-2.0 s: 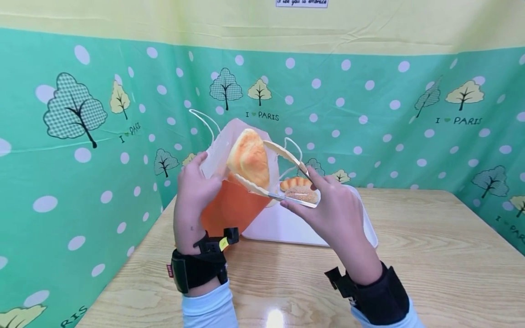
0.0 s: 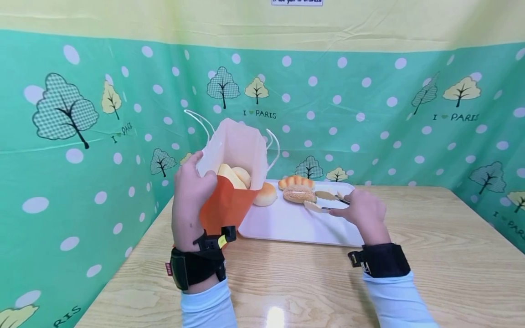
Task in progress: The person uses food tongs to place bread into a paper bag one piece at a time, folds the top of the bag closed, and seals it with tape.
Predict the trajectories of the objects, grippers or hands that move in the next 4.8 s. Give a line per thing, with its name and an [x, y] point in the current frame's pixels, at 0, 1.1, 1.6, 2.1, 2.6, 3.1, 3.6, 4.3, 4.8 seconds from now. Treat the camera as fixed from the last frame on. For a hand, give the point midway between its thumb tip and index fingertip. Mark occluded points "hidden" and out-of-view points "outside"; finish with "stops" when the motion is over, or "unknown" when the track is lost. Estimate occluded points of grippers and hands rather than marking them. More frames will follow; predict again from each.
food tongs: [335, 203] [322, 209] [329, 160] [279, 164] [273, 181] [275, 182] [277, 180] [328, 153] [296, 203]
oval sesame bread with filling: [299, 194] [293, 205] [299, 125] [235, 120] [234, 154] [236, 156] [240, 176] [236, 179] [236, 179]
right hand: [337, 210] [328, 211] [333, 164] [288, 172] [277, 188] [277, 189] [279, 186] [324, 163] [298, 215]

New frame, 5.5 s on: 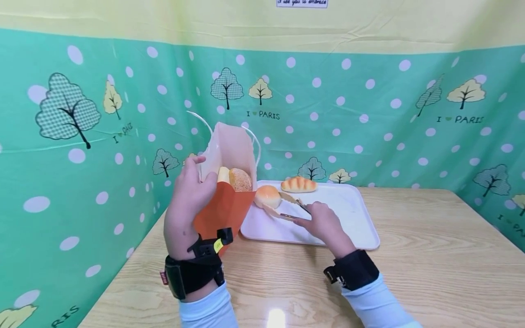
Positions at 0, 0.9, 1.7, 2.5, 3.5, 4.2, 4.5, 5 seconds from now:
food tongs: [290, 209] [316, 216] [317, 191] [272, 176] [277, 186] [284, 183] [284, 182] [331, 142]
round golden bun: [267, 198] [289, 212] [291, 179] [227, 136] [242, 162] [243, 180] hidden hidden
left hand: [202, 165] [208, 166] [206, 164] [216, 165] [203, 163] stops
right hand: [298, 222] [327, 226] [323, 204] [289, 186] [288, 193] [292, 190] [293, 189] [337, 157]

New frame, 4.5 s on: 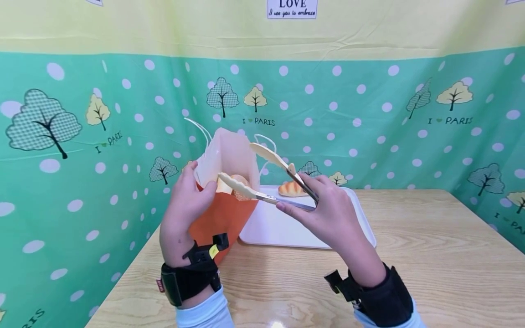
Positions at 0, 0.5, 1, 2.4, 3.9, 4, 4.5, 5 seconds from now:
food tongs: [276, 185] [320, 145] [322, 183] [329, 214] [312, 150] [304, 134] [257, 168] [256, 178]
oval sesame bread with filling: [241, 188] [238, 188] [231, 190] [230, 190] [231, 193] [231, 193] [231, 194] [234, 196]
striped croissant-shaped roll: [294, 190] [294, 190] [294, 190] [291, 208] [267, 142] [250, 120] [206, 160] [213, 176]
right hand: [285, 191] [326, 159] [326, 189] [342, 224] [330, 165] [322, 154] [274, 182] [271, 191]

